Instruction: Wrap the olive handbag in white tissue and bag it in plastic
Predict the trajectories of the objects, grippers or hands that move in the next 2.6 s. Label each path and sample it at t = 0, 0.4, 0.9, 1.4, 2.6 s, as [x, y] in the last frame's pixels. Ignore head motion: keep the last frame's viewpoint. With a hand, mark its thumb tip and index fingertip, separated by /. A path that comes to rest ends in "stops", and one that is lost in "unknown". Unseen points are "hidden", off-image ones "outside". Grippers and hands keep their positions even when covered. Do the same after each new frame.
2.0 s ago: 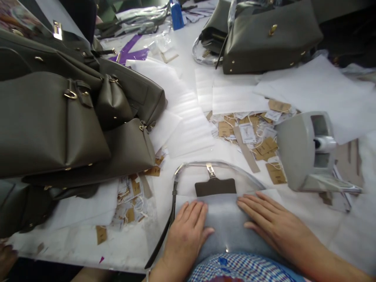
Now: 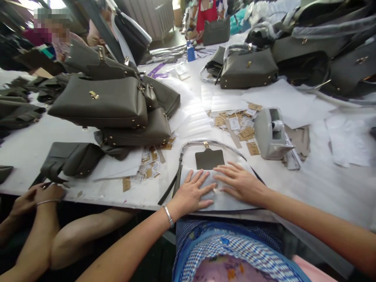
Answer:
olive handbag: [214, 180] [213, 181] [213, 183] [213, 182] [215, 189]
white wrapping sheet: [216, 190] [215, 191] [215, 192] [216, 191] [219, 198]
right hand: [220, 188]/[214, 178] [223, 203]/[213, 191] [224, 204]/[215, 196] [224, 199]/[216, 197] [226, 191]/[210, 189]

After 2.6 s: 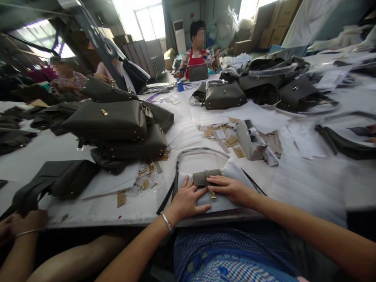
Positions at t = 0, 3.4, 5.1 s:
right hand: [221, 190]/[207, 188] [278, 117]/[287, 111] [304, 101]/[309, 98]

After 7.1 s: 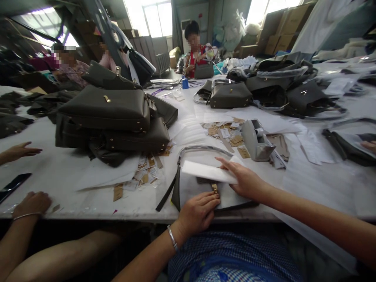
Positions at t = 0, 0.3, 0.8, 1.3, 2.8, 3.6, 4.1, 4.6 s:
white wrapping sheet: [203, 188] [196, 183] [202, 191] [205, 184] [217, 190] [212, 188] [220, 185] [215, 188]
flat white foam strip: [209, 172] [198, 192] [205, 181] [211, 193] [215, 192] [214, 192] [225, 187] [221, 189]
white foam roll: hidden hidden hidden hidden hidden outside [240, 241] [255, 208]
left hand: [212, 211]/[222, 202] [212, 211]/[223, 201] [212, 212]/[223, 202] [210, 212]/[221, 202] [223, 207]/[232, 193] [219, 207]/[230, 193] [216, 203]/[228, 189] [218, 211]/[229, 189]
right hand: [233, 183]/[216, 158] [219, 192]/[202, 170] [219, 196]/[208, 174] [228, 198]/[211, 193] [321, 268]/[323, 266] outside [247, 239]/[237, 232] [228, 218]/[219, 210]

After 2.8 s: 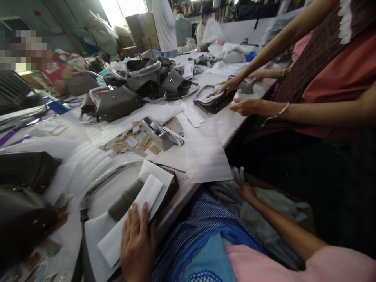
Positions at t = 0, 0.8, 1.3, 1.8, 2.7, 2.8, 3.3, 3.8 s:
olive handbag: [130, 210] [131, 211] [130, 211] [128, 211] [130, 213] [128, 212] [132, 211] [118, 220]
white wrapping sheet: [132, 215] [127, 218] [134, 207] [127, 216] [131, 210] [129, 210] [143, 211] [131, 216]
flat white foam strip: [130, 219] [131, 219] [140, 204] [133, 211] [133, 217] [132, 217] [132, 217] [117, 230]
white foam roll: hidden [258, 189] [166, 245] [167, 200] [173, 186] [174, 185] [177, 178] [161, 188]
left hand: [152, 221]/[145, 205] [149, 224]/[146, 204] [140, 228]/[144, 203] [141, 236]/[141, 204] [152, 218]/[149, 200] [150, 218]/[150, 199] [149, 217]/[150, 199] [142, 224]/[133, 211]
right hand: [233, 183]/[234, 181] [267, 162]/[261, 161] [170, 236]/[160, 239] [150, 233]/[141, 235] [164, 199]/[148, 202] [165, 199]/[149, 203] [176, 192]/[178, 174] [153, 201]/[154, 183]

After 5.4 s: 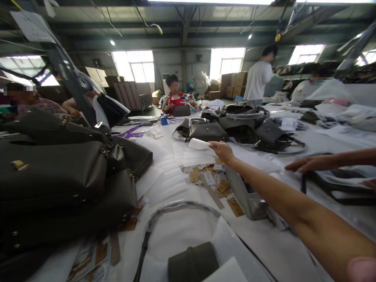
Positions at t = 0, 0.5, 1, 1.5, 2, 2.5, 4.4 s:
white wrapping sheet: hidden hidden [237, 268] [236, 272] [239, 274] [238, 272] outside
small white tissue piece: [200, 144] hidden hidden hidden hidden outside outside
right hand: [208, 144]/[206, 144] [240, 187]/[232, 180] [336, 255]/[324, 240] [329, 243]/[318, 239] [326, 246]/[319, 244] outside [233, 232]/[227, 222]

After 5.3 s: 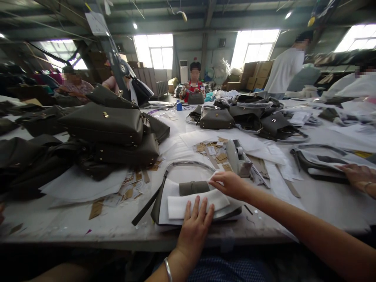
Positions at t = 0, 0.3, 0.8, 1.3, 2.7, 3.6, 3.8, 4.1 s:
olive handbag: [196, 197] [196, 197] [194, 195] [191, 190] stops
white wrapping sheet: [198, 197] [197, 197] [196, 195] [195, 191] stops
flat white foam strip: [197, 204] [198, 205] [195, 202] [193, 196] stops
small white foam scrap: [216, 177] [206, 172] [204, 169] [207, 178] [207, 178] [209, 177] stops
left hand: [209, 219]/[214, 206] [209, 220]/[213, 206] [203, 216]/[210, 205] [200, 208]/[208, 198] [217, 211]/[217, 195] stops
right hand: [210, 184]/[213, 188] [203, 177]/[209, 174] [200, 174]/[204, 173] [222, 194]/[215, 194] [225, 210]/[218, 195] [203, 184]/[205, 184] [210, 186]/[206, 185] [245, 244]/[236, 223]

